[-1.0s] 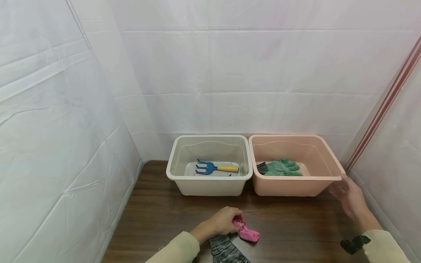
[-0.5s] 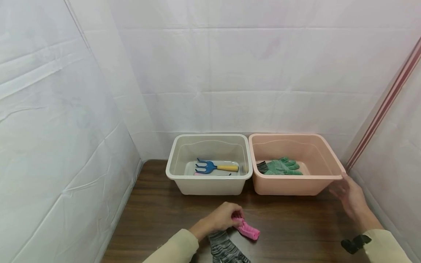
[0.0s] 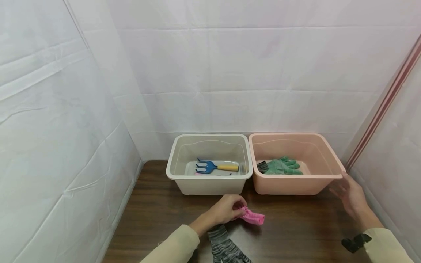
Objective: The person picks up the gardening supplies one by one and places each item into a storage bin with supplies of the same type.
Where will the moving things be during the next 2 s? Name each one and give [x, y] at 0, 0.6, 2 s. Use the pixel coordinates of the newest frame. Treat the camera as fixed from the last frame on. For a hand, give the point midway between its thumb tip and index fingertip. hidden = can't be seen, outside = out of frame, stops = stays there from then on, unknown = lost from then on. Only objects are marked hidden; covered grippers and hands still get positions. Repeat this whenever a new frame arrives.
pink glove: [252, 217] [257, 207] [273, 175]
left hand: [241, 206] [246, 199] [259, 169]

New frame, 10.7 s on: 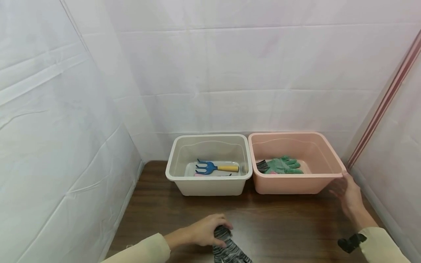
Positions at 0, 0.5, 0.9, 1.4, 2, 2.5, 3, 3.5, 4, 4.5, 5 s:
gray and black striped glove: [228, 251] [228, 251] [229, 252] [232, 245] [234, 231] [234, 227] [235, 223] stops
left hand: [225, 231] [224, 235] [224, 236] [223, 231] [223, 220] [224, 214] [225, 212] [227, 210] [227, 215] stops

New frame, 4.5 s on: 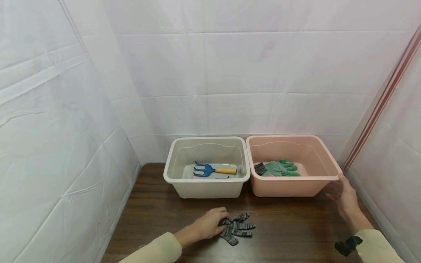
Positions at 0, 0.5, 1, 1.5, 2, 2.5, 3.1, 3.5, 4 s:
gray and black striped glove: [234, 227] [234, 225] [238, 223] [240, 214] [245, 208] [247, 204] [254, 189] [258, 181] [260, 171]
left hand: [224, 220] [223, 219] [226, 216] [228, 209] [232, 202] [233, 199] [241, 187] [244, 179] [247, 169]

